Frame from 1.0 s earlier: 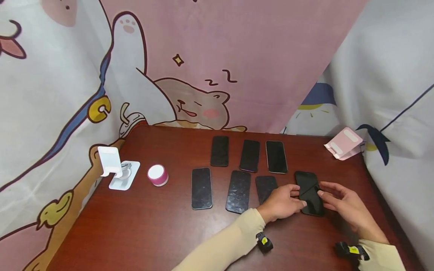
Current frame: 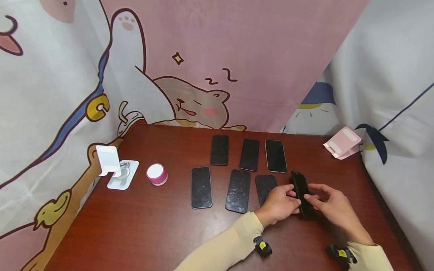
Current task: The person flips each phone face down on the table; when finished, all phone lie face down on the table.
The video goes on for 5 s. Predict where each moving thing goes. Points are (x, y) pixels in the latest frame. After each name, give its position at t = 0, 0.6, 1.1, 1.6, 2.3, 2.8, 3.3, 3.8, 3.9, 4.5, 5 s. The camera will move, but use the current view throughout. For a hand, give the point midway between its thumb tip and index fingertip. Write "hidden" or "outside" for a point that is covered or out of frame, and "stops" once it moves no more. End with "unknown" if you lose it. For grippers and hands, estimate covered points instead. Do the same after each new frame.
large black triple-camera phone: (302, 194) (306, 193) (309, 193) (306, 193) (303, 194) (303, 195) (300, 186) stops
black dual-camera phone: (266, 187) (266, 187) (266, 187) (266, 187) (266, 187) (266, 187) (266, 187) (269, 197) stops
left hand: (304, 194) (311, 196) (305, 191) (299, 188) (301, 188) (301, 188) (286, 181) (265, 184) (265, 186) (265, 185) (272, 185)
right hand: (312, 191) (310, 188) (317, 186) (317, 184) (318, 192) (319, 192) (306, 187) (282, 187) (280, 187) (280, 188) (274, 186)

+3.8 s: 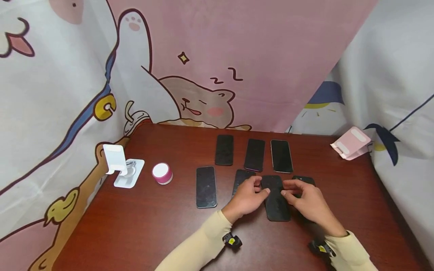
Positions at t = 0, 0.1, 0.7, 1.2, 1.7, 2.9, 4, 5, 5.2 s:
black dual-camera phone: (275, 198) (275, 198) (275, 197) (278, 195) (283, 197) (279, 194) (277, 194) (277, 180) (277, 180)
left hand: (271, 184) (270, 186) (271, 185) (278, 186) (286, 192) (274, 186) (275, 189) (242, 181) (243, 180)
right hand: (288, 187) (286, 188) (286, 189) (280, 187) (286, 189) (291, 188) (290, 190) (258, 185) (256, 185)

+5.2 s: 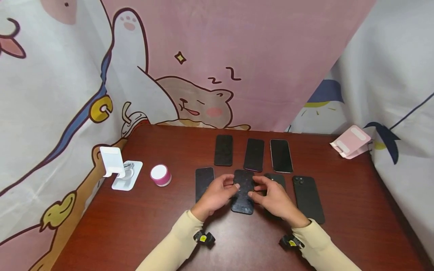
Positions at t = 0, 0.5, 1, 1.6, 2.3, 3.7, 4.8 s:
black phone with scuffed screen: (243, 192) (243, 193) (246, 191) (251, 194) (248, 190) (246, 193) (248, 185)
left hand: (242, 181) (239, 181) (247, 180) (256, 187) (245, 185) (242, 183) (200, 178)
right hand: (256, 186) (255, 186) (249, 184) (256, 184) (257, 181) (257, 187) (218, 176)

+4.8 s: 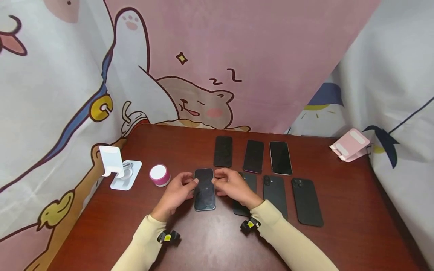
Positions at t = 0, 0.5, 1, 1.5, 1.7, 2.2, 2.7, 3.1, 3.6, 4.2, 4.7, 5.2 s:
light blue phone: (204, 189) (204, 189) (206, 187) (213, 186) (216, 186) (214, 184) (212, 184) (214, 185) stops
left hand: (200, 179) (197, 177) (201, 176) (215, 178) (220, 181) (213, 178) (210, 182) (208, 180) (209, 183) (209, 174) (215, 156) (219, 150)
right hand: (218, 177) (215, 177) (213, 179) (215, 173) (217, 175) (219, 175) (219, 175) (222, 178) (224, 182) (227, 176) (230, 158) (232, 150)

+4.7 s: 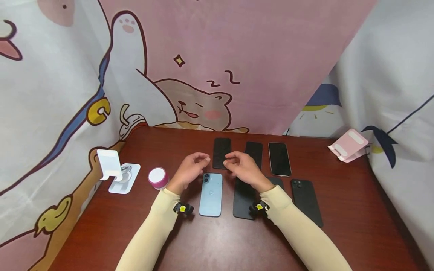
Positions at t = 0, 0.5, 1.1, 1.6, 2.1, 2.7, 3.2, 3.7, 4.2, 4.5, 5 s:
left hand: (213, 158) (218, 152) (219, 151) (230, 153) (224, 151) (224, 151) (224, 152) (226, 147) (247, 149) (253, 151) (252, 150)
right hand: (228, 160) (231, 151) (227, 151) (228, 148) (231, 146) (238, 150) (237, 153) (243, 148) (264, 147) stops

